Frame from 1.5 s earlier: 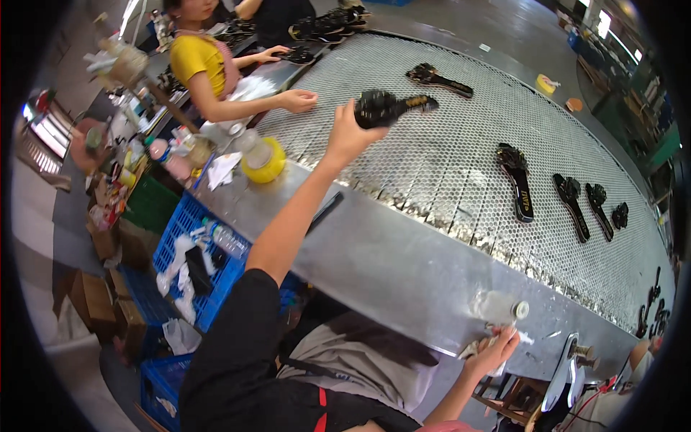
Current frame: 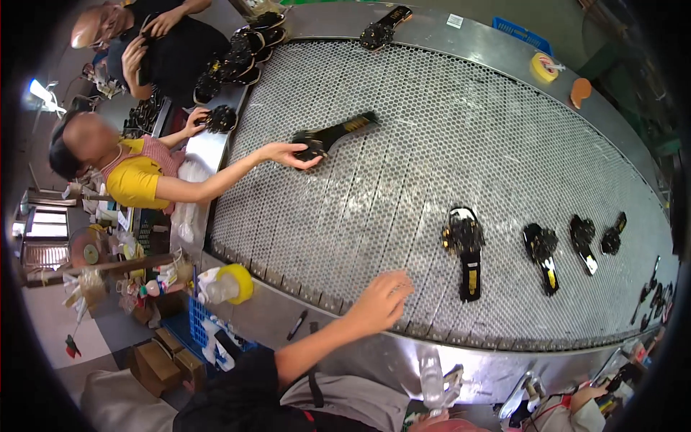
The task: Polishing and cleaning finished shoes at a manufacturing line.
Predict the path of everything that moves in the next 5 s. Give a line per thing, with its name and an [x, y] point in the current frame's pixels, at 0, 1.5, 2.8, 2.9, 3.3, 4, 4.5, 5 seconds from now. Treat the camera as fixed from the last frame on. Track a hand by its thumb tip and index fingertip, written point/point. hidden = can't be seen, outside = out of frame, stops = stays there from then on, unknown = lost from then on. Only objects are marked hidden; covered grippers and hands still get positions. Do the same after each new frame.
black sandal with flower: [466, 251] [466, 251] [412, 242] [401, 278] [344, 354] [332, 373] [321, 393] [327, 397]
stained white wiping cloth: hidden [426, 382] hidden hidden [372, 384] [349, 382] [339, 400] [344, 405]
left hand: [401, 303]/[410, 287] [373, 345]/[376, 336] [407, 258]/[410, 251] [391, 283]/[394, 278] [349, 378]/[355, 370] [340, 364]/[335, 357] [316, 393]/[319, 383] [325, 402]/[337, 384]
right hand: [431, 404]/[441, 400] [409, 379]/[424, 382] [460, 384]/[472, 392] [452, 391]/[463, 398] [362, 383]/[370, 379] [333, 381]/[349, 372] [324, 407]/[335, 391] [342, 406]/[340, 403]

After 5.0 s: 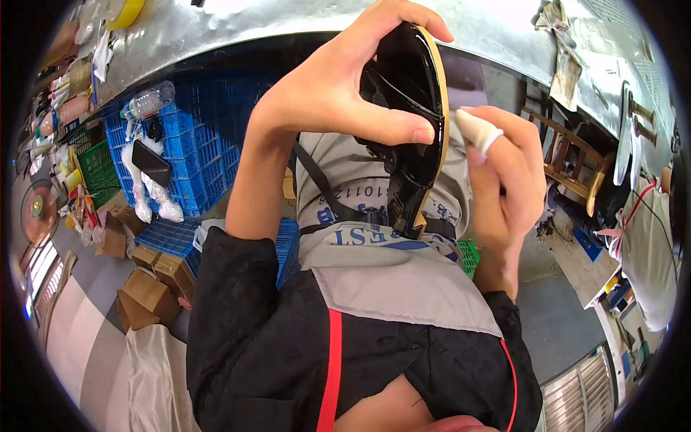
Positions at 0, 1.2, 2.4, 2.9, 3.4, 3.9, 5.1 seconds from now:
black sandal with flower: [408, 127] [465, 227] [414, 172] [416, 195] [427, 218] [431, 199] [403, 204]
stained white wiping cloth: [477, 132] [456, 166] [457, 111] [452, 113] [458, 120] [451, 156] [466, 153]
left hand: [415, 136]/[438, 33] [416, 161]/[455, 68] [408, 101]/[414, 25] [396, 93]/[407, 45] [405, 101]/[411, 65] [426, 62]/[391, 65] [475, 38]/[429, 66]
right hand: [468, 149]/[464, 129] [480, 195]/[460, 156] [440, 128]/[443, 98] [428, 113]/[442, 84] [436, 118]/[444, 90] [419, 177]/[439, 136] [472, 172]/[462, 152]

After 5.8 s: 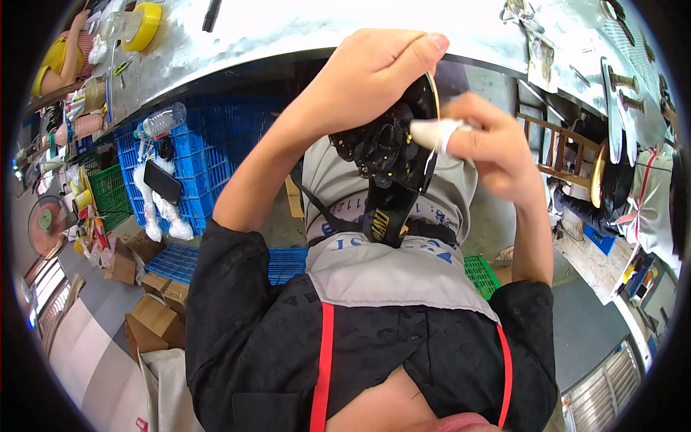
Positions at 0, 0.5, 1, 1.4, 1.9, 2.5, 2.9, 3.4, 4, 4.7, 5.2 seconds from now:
black sandal with flower: [393, 154] [398, 151] [395, 145] [391, 130] [418, 148] [391, 131] [394, 135] [382, 137] [376, 140] [386, 147] [386, 174]
stained white wiping cloth: [437, 134] [434, 75] [423, 81] [509, 67] outside [622, 30] [605, 7] [558, 24] [438, 88] [436, 104] [452, 137]
left hand: [442, 41]/[418, 72] [410, 6]/[417, 79] [402, 9]/[406, 66] outside/[412, 67] [488, 91]/[459, 55] [390, 12]/[419, 60] [366, 12]/[418, 44] [326, 18]/[398, 29] [345, 55]/[384, 40] [365, 67]/[409, 52] [368, 90]/[416, 70]
right hand: [463, 146]/[424, 123] [457, 111]/[412, 80] [446, 101]/[411, 71] [508, 59]/[503, 28] outside unknown

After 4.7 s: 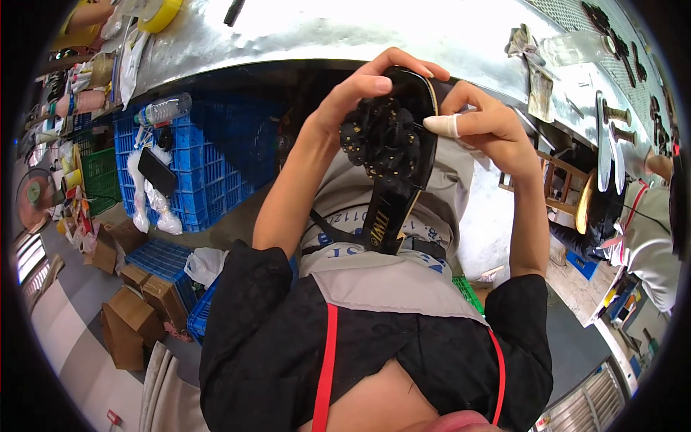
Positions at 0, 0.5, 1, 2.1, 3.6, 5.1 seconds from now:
black sandal with flower: [395, 160] [396, 185] [361, 188] [404, 161] [358, 159] [383, 173]
stained white wiping cloth: [444, 125] [456, 156] [467, 182] [612, 49] [416, 113] [430, 141]
left hand: [387, 83]/[426, 74] [393, 105]/[434, 92] [317, 98]/[366, 74] [376, 61]/[398, 87] [372, 117]/[362, 50] [404, 158]/[398, 64]
right hand: [461, 134]/[427, 123] [451, 162]/[428, 138] [456, 186]/[440, 163] [599, 37]/[616, 49] [436, 148]/[402, 115] [465, 200]/[418, 135]

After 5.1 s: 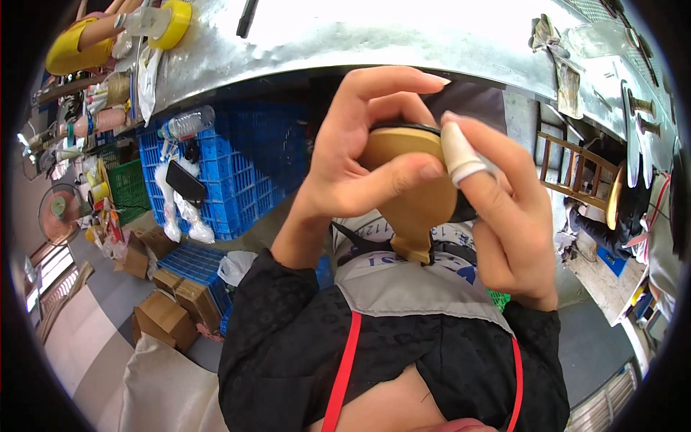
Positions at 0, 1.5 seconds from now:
black sandal with flower: [416, 194] [473, 182]
stained white wiping cloth: [462, 154] [523, 175]
left hand: [437, 177]/[426, 76] [494, 124]/[516, 61]
right hand: [498, 214]/[450, 149] [537, 203]/[521, 169]

